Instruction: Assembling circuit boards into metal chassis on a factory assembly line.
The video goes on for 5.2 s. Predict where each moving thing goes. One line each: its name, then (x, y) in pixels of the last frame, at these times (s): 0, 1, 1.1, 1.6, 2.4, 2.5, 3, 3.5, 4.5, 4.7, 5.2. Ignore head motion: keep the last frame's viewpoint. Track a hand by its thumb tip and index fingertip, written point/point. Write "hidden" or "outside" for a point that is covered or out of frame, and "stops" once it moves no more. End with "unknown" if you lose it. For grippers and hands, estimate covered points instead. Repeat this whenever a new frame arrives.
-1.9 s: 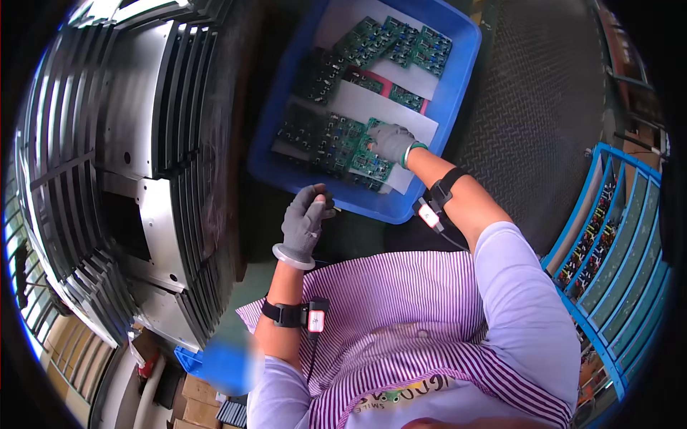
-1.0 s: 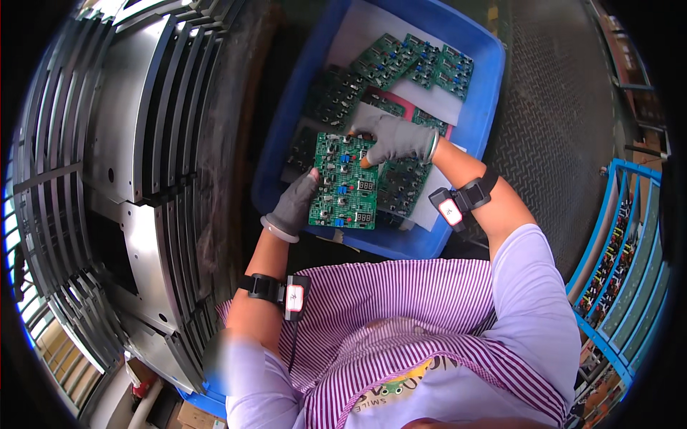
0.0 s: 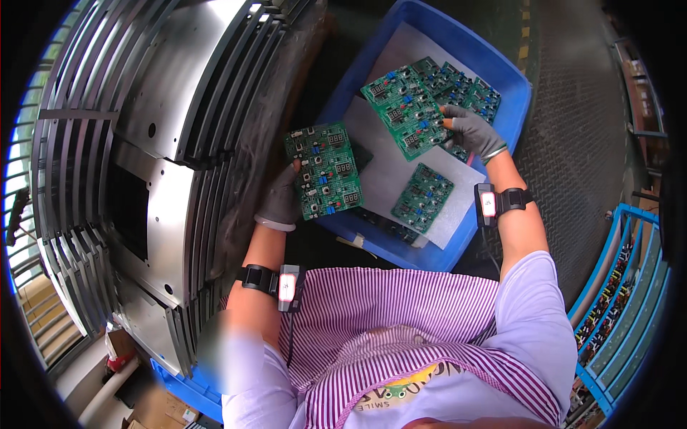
green circuit board: (406, 110) (368, 214) (378, 211) (349, 204) hidden hidden hidden hidden hidden hidden hidden
green circuit board: (425, 73) (425, 73) (425, 73) (421, 74) (384, 233) (375, 222) (336, 195) (350, 182) hidden hidden hidden
green circuit board: (423, 197) (423, 197) (423, 197) (423, 197) (423, 197) (423, 197) (422, 199) (462, 164) (410, 156) (417, 152) (410, 155)
left hand: (296, 159)/(318, 150) (340, 203)/(357, 193) (339, 203)/(355, 193) (320, 189)/(340, 182) (363, 207)/(376, 196) (340, 194)/(362, 187) (294, 163)/(324, 155) (293, 139)/(336, 124) (363, 137)/(384, 125) (367, 137)/(390, 126) (372, 141)/(396, 129)
right hand: (445, 120)/(435, 112) (417, 104)/(415, 105) (416, 103)/(414, 105) (427, 91)/(429, 89) (372, 170)/(359, 157) (384, 133)/(377, 124) (429, 193)/(430, 165) (477, 151)/(465, 131) (468, 186)/(461, 164) (477, 185)/(467, 165) (461, 197)/(472, 185)

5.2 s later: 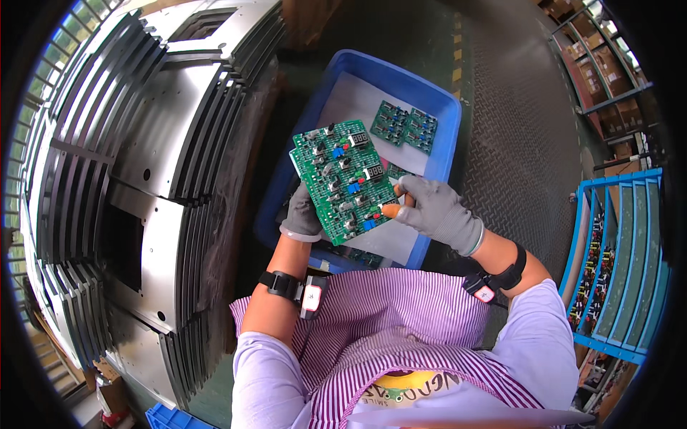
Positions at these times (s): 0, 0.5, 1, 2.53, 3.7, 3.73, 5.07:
pair of green circuit boards: (405, 127) (405, 127) (411, 131) (419, 90) hidden hidden outside
right hand: (395, 205)/(405, 194) (405, 156)/(406, 157) (417, 139)/(417, 146) (440, 121)/(433, 110) unknown

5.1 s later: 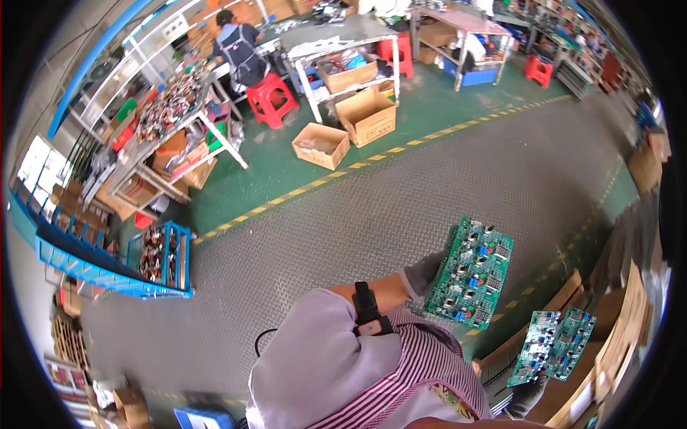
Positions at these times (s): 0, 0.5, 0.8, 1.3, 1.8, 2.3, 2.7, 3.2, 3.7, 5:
green circuit board: (472, 272) (530, 151) (548, 118) (553, 80) (565, 55) (558, 51) (549, 44) hidden hidden (508, 15)
pair of green circuit boards: (553, 345) (588, 195) (599, 179) (581, 89) (595, 90) (579, 60) (572, 54) (557, 38) (541, 27) (514, 16)
left hand: (464, 254)/(483, 259) (512, 155)/(521, 151) (534, 121)/(540, 123) (540, 83)/(545, 89) (556, 56)/(562, 66) (548, 49)/(553, 57) (542, 42)/(546, 51) unknown
right hand: (543, 372)/(546, 360) (594, 229)/(584, 223) (597, 202)/(591, 201) (589, 111)/(585, 109) (600, 105)/(600, 108) (584, 75)/(583, 75) (577, 67)/(576, 67) (561, 50)/(560, 50) (546, 37)/(546, 37) (516, 22)/(514, 23)

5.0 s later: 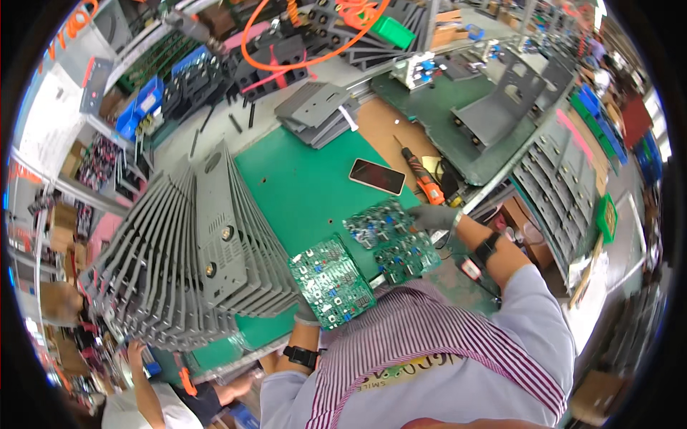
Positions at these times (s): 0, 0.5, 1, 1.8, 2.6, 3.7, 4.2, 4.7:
green circuit board: hidden hidden hidden hidden hidden hidden (325, 261) (341, 278)
green circuit board: hidden hidden hidden hidden (342, 291) (348, 280) (362, 252) (380, 180)
green circuit board: (332, 281) (345, 271) (346, 263) (359, 250) (370, 215) (352, 213) stops
pair of green circuit boards: (393, 239) (319, 192) (300, 185) stops
left hand: (302, 268)/(327, 254) (321, 288)/(327, 267) (325, 283)/(332, 262) (339, 263)/(346, 245) (317, 303)/(328, 280) (325, 292)/(330, 271) (335, 272)/(341, 260) (326, 286)/(327, 271)
right hand: (412, 231)/(404, 217) (326, 183)/(318, 179) (312, 170)/(310, 161) (373, 259)/(337, 227) (370, 208)/(371, 178) (340, 191)/(324, 170) (367, 250)/(335, 224) (384, 174)/(402, 158)

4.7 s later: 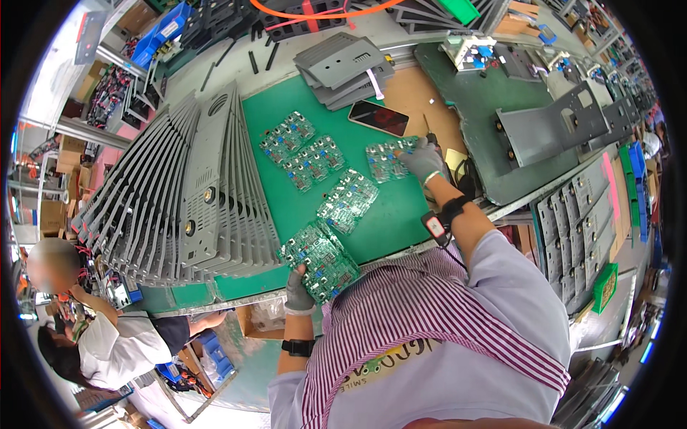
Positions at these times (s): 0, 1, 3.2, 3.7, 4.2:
green circuit board: hidden (330, 242) (300, 217) (277, 225) (272, 216)
green circuit board: (319, 261) (421, 217) (381, 274) stops
dark metal tweezers: hidden hidden (417, 271) (407, 261) (344, 213)
left hand: (300, 267)/(308, 247) (312, 234)/(325, 226) (310, 237)/(297, 221) (299, 239)/(283, 230) (289, 233)/(275, 227)
right hand: (399, 155)/(425, 142) (410, 216)/(423, 182) (409, 280)/(398, 272) (411, 268)/(397, 250) (383, 228)/(367, 205)

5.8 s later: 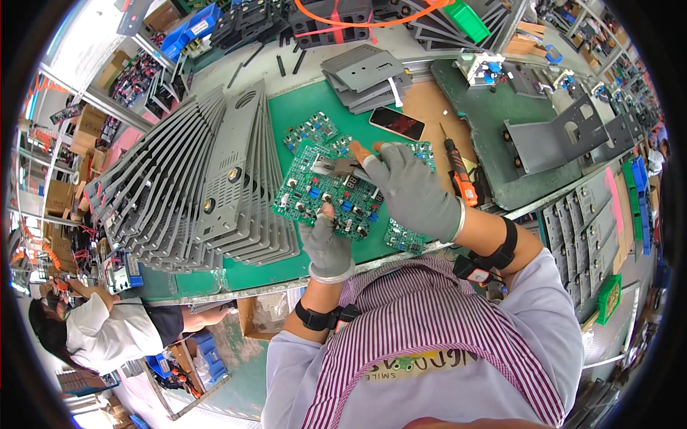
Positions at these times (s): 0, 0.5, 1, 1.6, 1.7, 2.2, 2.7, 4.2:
green circuit board: (327, 193) (344, 186) (332, 257) (330, 238) (326, 241) stops
green circuit board: (406, 235) (406, 235) (406, 235) (406, 235) (406, 235) (476, 184) (474, 187) (464, 188)
dark metal tweezers: (338, 168) (330, 272) (440, 207) (432, 201) (439, 198) (456, 235) (445, 234) (433, 242)
left hand: (351, 211)/(329, 192) (343, 225)/(334, 213) (327, 269)/(325, 256) (346, 243)/(330, 219) (376, 247)/(383, 218) (430, 243)/(429, 211) (416, 243)/(410, 216) (415, 244)/(410, 216)
right hand: (383, 181)/(372, 154) (378, 249)/(348, 238) (445, 229)/(443, 210) (433, 224)/(431, 204) (438, 218)/(436, 200) (466, 252)/(461, 228) (460, 251)/(457, 233) (450, 253)/(438, 236)

